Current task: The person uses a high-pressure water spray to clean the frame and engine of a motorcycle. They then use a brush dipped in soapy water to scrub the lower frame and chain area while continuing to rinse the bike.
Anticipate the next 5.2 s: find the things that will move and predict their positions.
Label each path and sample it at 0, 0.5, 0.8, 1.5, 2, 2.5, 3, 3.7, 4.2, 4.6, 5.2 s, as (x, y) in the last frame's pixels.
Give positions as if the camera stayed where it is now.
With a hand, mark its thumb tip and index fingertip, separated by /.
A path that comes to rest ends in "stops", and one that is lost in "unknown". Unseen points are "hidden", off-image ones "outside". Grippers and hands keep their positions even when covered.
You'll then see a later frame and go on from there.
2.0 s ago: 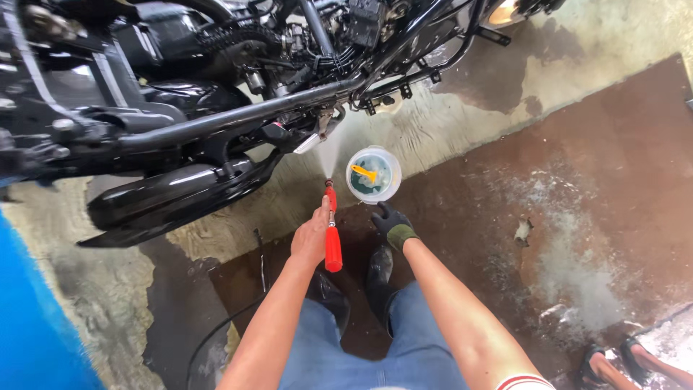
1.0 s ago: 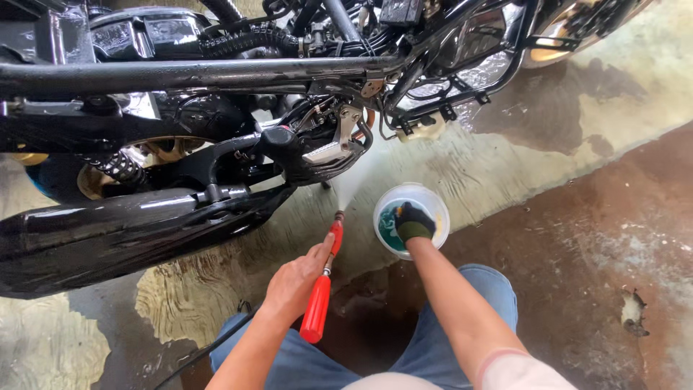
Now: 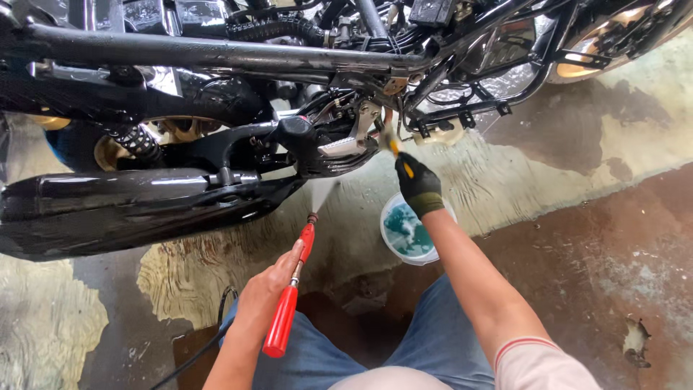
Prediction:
red high-pressure spray gun: (295, 282) (285, 283) (270, 279) (250, 298) (229, 271) (237, 267) (229, 278) (228, 282) (230, 277) (245, 278) (243, 270)
yellow-handled brush: (396, 152) (401, 166) (395, 171) (402, 185) (369, 176) (385, 183) (395, 145) (399, 174) (400, 173) (400, 141) (401, 127)
left hand: (282, 283)/(297, 238) (273, 281)/(290, 240) (260, 279)/(276, 240) (247, 284)/(265, 249) (230, 266)/(234, 229) (244, 262)/(245, 226) (240, 269)/(240, 232) (240, 270)/(239, 233) (244, 270)/(243, 234) (251, 269)/(251, 230) (251, 260)/(251, 221)
right hand: (396, 158)/(400, 148) (403, 181)/(402, 172) (375, 212)/(368, 208) (401, 199)/(389, 191) (387, 194)/(375, 188) (395, 193)/(393, 185) (391, 166)/(394, 158) (396, 184)/(402, 177) (400, 174)/(405, 169) (395, 156)/(402, 145) (396, 141)/(403, 122)

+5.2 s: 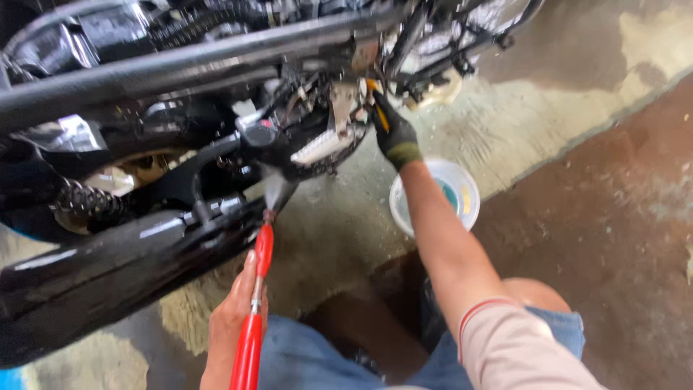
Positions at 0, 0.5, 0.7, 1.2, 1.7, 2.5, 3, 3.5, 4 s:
red high-pressure spray gun: (256, 305) (258, 308) (262, 304) (243, 271) (227, 253) (230, 241) stops
yellow-handled brush: (377, 102) (372, 91) (371, 95) (365, 98) (365, 101) (349, 82) (346, 89) (352, 103) (351, 128)
left hand: (262, 292)/(248, 254) (267, 289)/(252, 254) (269, 286)/(253, 254) (249, 248)/(226, 218) (235, 238)/(208, 212) (241, 233)/(214, 205) stops
right hand: (376, 119)/(377, 96) (378, 108)/(379, 83) (372, 111)/(372, 88) (366, 118)/(363, 97) (366, 115)/(366, 96) (353, 108)/(354, 85) (355, 107)/(349, 88) (361, 111)/(355, 101) (373, 122)/(363, 116)

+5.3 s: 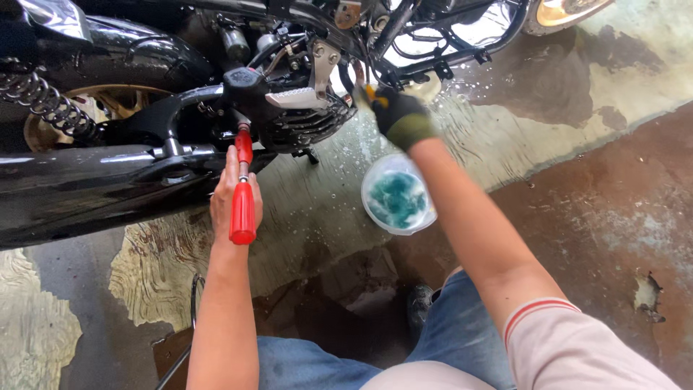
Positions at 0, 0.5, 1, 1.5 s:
red high-pressure spray gun: (244, 179) (231, 192) (234, 184) (236, 186)
yellow-handled brush: (369, 94) (363, 81) (362, 75) (367, 80)
right hand: (377, 112)/(374, 102) (360, 99)/(365, 87) (365, 95)/(369, 72) (368, 97)/(372, 80)

